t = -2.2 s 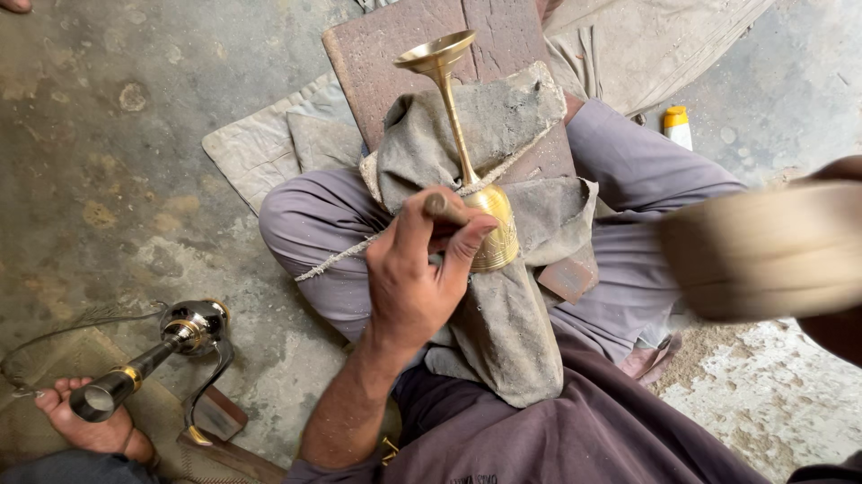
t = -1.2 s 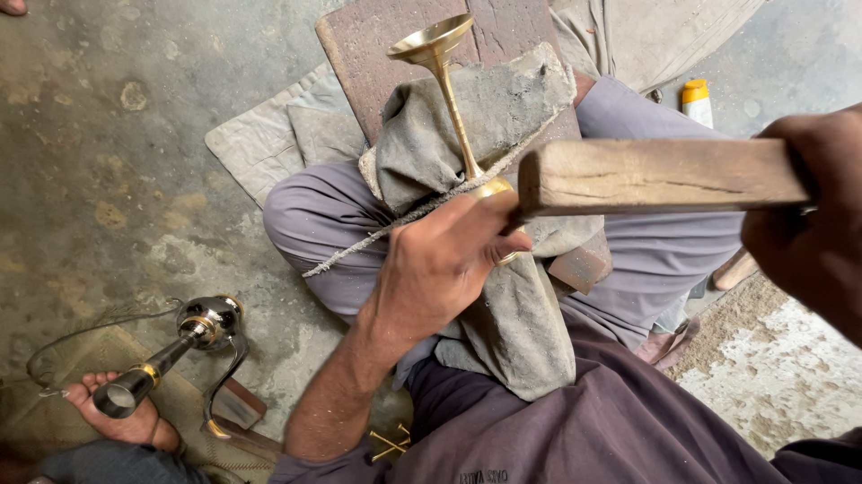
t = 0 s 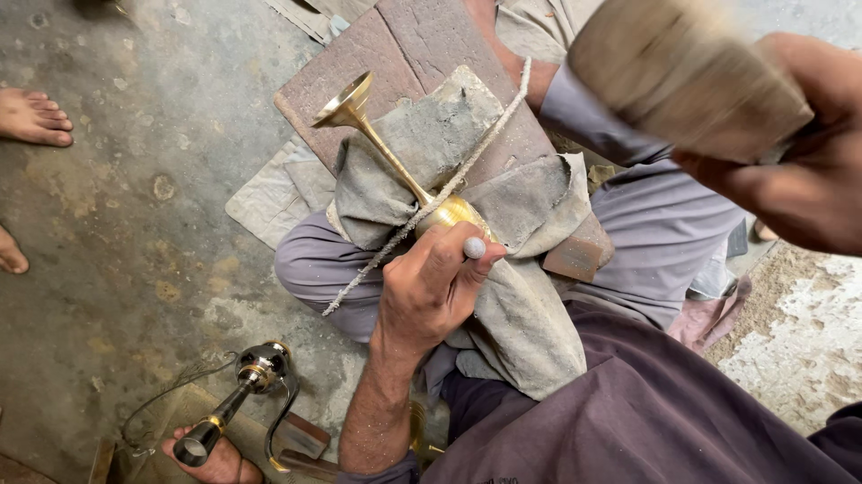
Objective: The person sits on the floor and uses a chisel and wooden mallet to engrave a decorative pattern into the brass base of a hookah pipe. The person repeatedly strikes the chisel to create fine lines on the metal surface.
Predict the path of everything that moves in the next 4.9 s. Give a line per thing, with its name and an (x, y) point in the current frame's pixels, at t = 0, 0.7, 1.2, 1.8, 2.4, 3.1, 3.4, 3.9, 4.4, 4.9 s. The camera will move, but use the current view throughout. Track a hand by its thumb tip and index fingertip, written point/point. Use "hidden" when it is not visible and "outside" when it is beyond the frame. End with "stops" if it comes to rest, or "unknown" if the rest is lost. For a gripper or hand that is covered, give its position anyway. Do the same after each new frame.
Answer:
wooden mallet stick: (700, 87) (662, 95) (602, 152) (643, 131) (587, 181) (587, 146) (693, 45) (553, 183) (548, 173) (579, 149)
small metal chisel: (474, 249) (459, 238) (445, 242) (429, 246) (412, 249) (392, 253) (395, 248) (390, 251) (385, 254) (381, 257)
left hand: (500, 256)/(476, 234) (486, 250)/(464, 227) (479, 244)/(453, 219) (459, 252)/(430, 234) (450, 261)/(428, 233) (427, 260)/(397, 233) (424, 258)/(400, 226) (422, 263)/(397, 224) (413, 268)/(385, 235) (409, 269)/(385, 240)
right hand: (692, 161)/(700, 114) (705, 131)/(674, 91) (687, 125)/(652, 74) (673, 127)/(667, 75) (661, 152)/(631, 105) (621, 142)/(563, 95) (616, 160)/(575, 104) (613, 184)/(593, 126) (593, 160)/(562, 118) (631, 159)/(594, 124)

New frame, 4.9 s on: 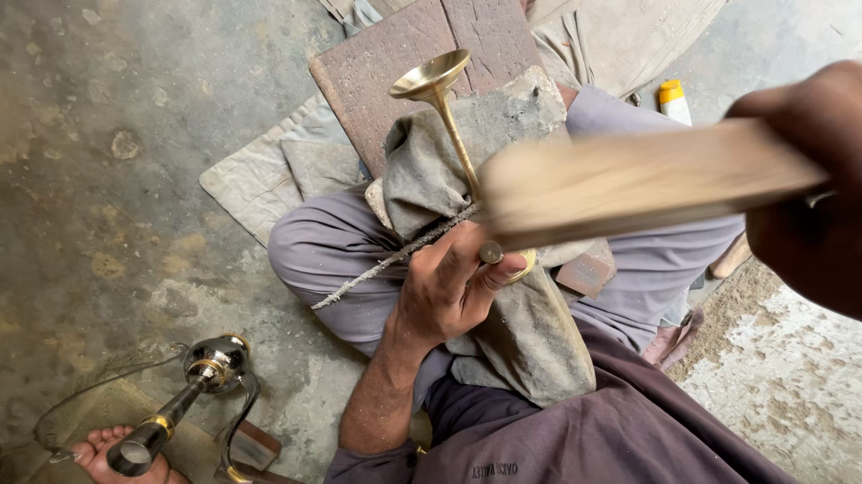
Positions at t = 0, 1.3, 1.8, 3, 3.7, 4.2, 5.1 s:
wooden mallet stick: (667, 175) (628, 166) (708, 187) (613, 320) (613, 320) (613, 320) (724, 186)
small metal chisel: (490, 253) (479, 286) (391, 352) (499, 409) (492, 390) (484, 382) (624, 227)
left hand: (517, 269)/(504, 235) (509, 297)/(496, 276) (409, 347)/(390, 334) (516, 407)/(498, 396) (513, 385)/(494, 375) (504, 374)/(485, 364) (653, 251)/(624, 203)
right hand: (753, 190)/(730, 151) (697, 227)/(672, 178) (697, 266)/(723, 248) (847, 477)/(838, 390) (774, 421)/(784, 345) (807, 398)/(827, 329) (675, 229)/(691, 211)

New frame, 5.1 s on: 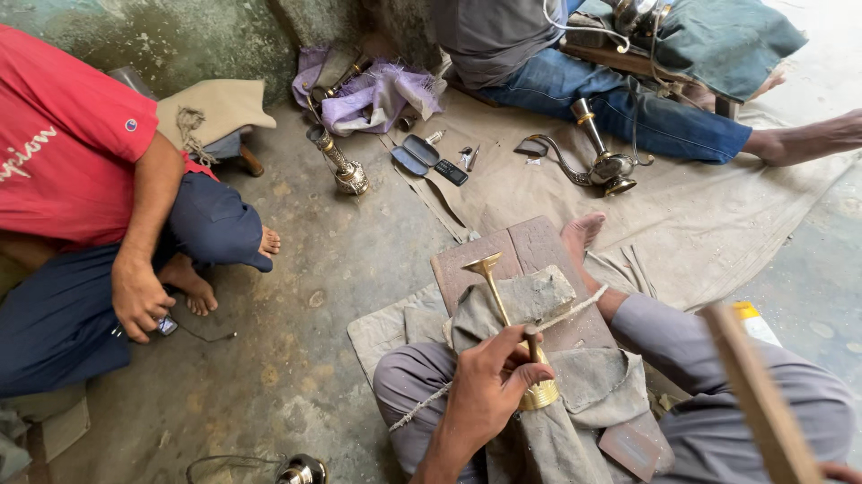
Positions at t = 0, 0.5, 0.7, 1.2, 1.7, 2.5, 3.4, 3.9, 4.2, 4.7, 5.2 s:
wooden mallet stick: (765, 401) (710, 343) (708, 335) (729, 335) (721, 331) (684, 356) (731, 314) (720, 308) (691, 307) (683, 313) (647, 324)
small metal chisel: (535, 350) (569, 346) (571, 347) (571, 343) (564, 344) (557, 344) (546, 343) (540, 344) (538, 343) (530, 344) (492, 342)
left hand: (553, 368)/(538, 336) (572, 375)/(569, 337) (570, 373)/(564, 342) (567, 368)/(560, 343) (566, 371)/(556, 340) (558, 371)/(548, 340) (551, 369)/(542, 339) (545, 371)/(536, 337) (538, 367)/(535, 333) (533, 366)/(524, 337) (513, 358)/(499, 332)
right hand: (722, 442)/(744, 428) (696, 397)/(719, 373) (709, 394)/(719, 355) (728, 402)/(735, 363) (710, 389)/(725, 352) (723, 382)/(729, 346) (696, 370)/(702, 339) (698, 365)/(703, 335) (714, 363)/(714, 324) (710, 361)/(706, 322) (706, 357)/(695, 312)

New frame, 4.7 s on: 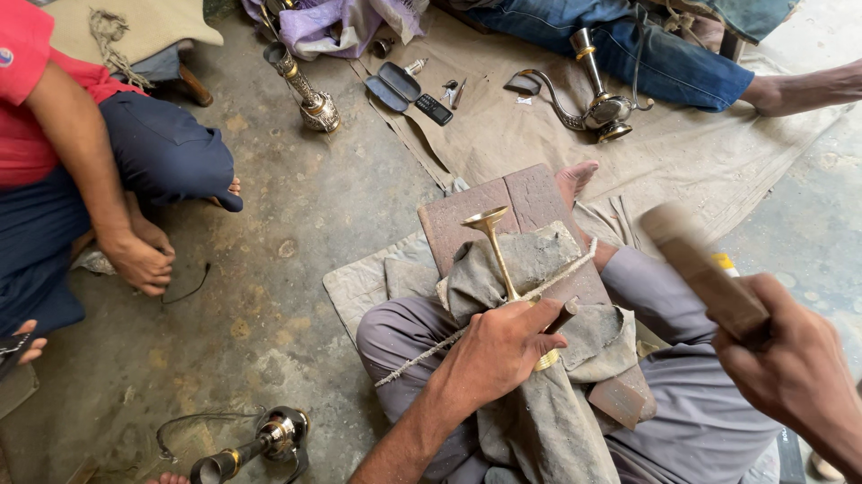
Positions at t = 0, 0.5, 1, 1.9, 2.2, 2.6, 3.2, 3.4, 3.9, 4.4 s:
wooden mallet stick: (714, 282) (676, 293) (652, 296) (660, 250) (640, 261) (653, 283) (638, 283) (621, 287) (610, 290) (597, 283)
small metal chisel: (560, 319) (518, 316) (530, 329) (521, 326) (515, 323) (513, 330) (501, 332) (501, 333) (494, 335) (487, 343)
left hand: (563, 343)/(555, 312) (543, 335)/(525, 304) (549, 344)/(532, 307) (540, 342)/(525, 311) (539, 343)/(518, 314) (536, 346)/(517, 323) (527, 342)/(509, 317) (526, 343)/(506, 322) (516, 344)/(503, 326) (507, 348)/(493, 337)
right hand: (737, 332)/(737, 292) (737, 330)/(731, 282) (723, 314)/(717, 264) (694, 300)/(697, 246) (681, 286)/(676, 237) (685, 297)/(673, 259) (674, 290)/(651, 254) (674, 291)/(658, 259) (669, 297)/(646, 263) (604, 280)/(605, 259)

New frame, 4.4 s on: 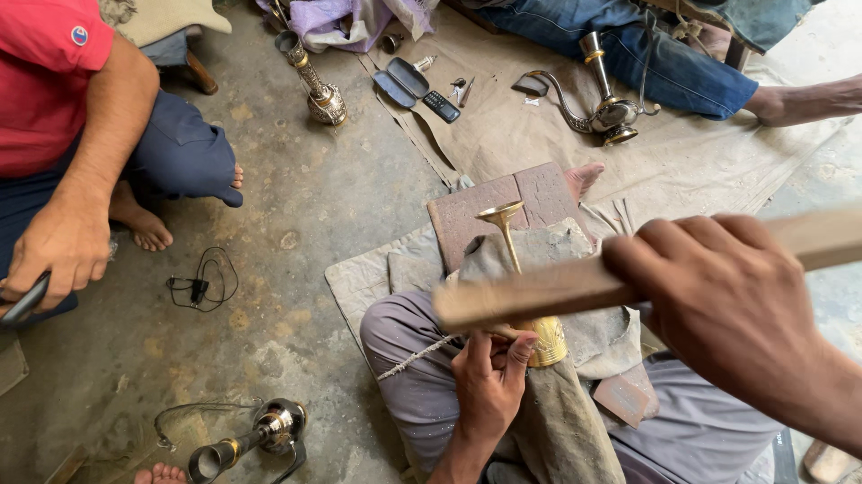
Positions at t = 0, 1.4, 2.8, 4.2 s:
wooden mallet stick: (626, 273) (604, 278) (652, 260) (670, 279)
small metal chisel: (509, 332) (505, 334) (524, 310) (534, 329)
left hand: (530, 337)/(514, 326) (529, 341)/(515, 333) (547, 318)/(529, 301) (560, 335)/(543, 322)
right hand: (634, 270)/(635, 249) (626, 284)/(622, 255) (661, 268)/(652, 238) (698, 280)/(695, 263)

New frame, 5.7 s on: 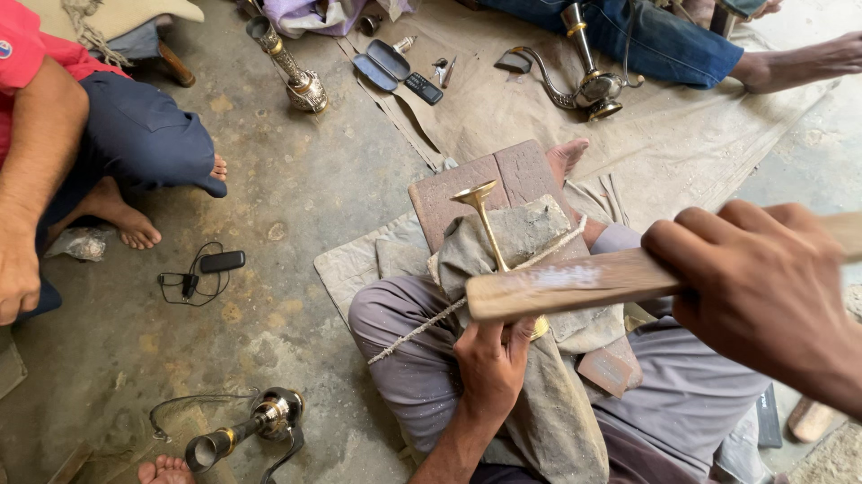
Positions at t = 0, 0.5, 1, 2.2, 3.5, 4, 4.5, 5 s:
wooden mallet stick: (646, 272) (665, 281) (681, 297) (662, 240) (687, 246) (674, 280) (713, 281) (680, 333)
small metal chisel: hidden hidden (502, 309) (533, 269) (533, 280) (535, 292) (531, 297) (526, 318)
left hand: (534, 314)/(520, 298) (537, 317)/(525, 300) (524, 307)/(513, 298) (546, 291)/(535, 254) (528, 300)/(529, 272) (512, 299)/(538, 275) (512, 309)/(529, 283) (508, 322)/(529, 303)
right hand: (660, 279)/(659, 248) (673, 279)/(672, 260) (716, 301)/(716, 262) (690, 267)/(687, 240) (678, 292)/(687, 270) (681, 291)/(691, 264) (696, 317)/(704, 294) (689, 334)/(711, 320)

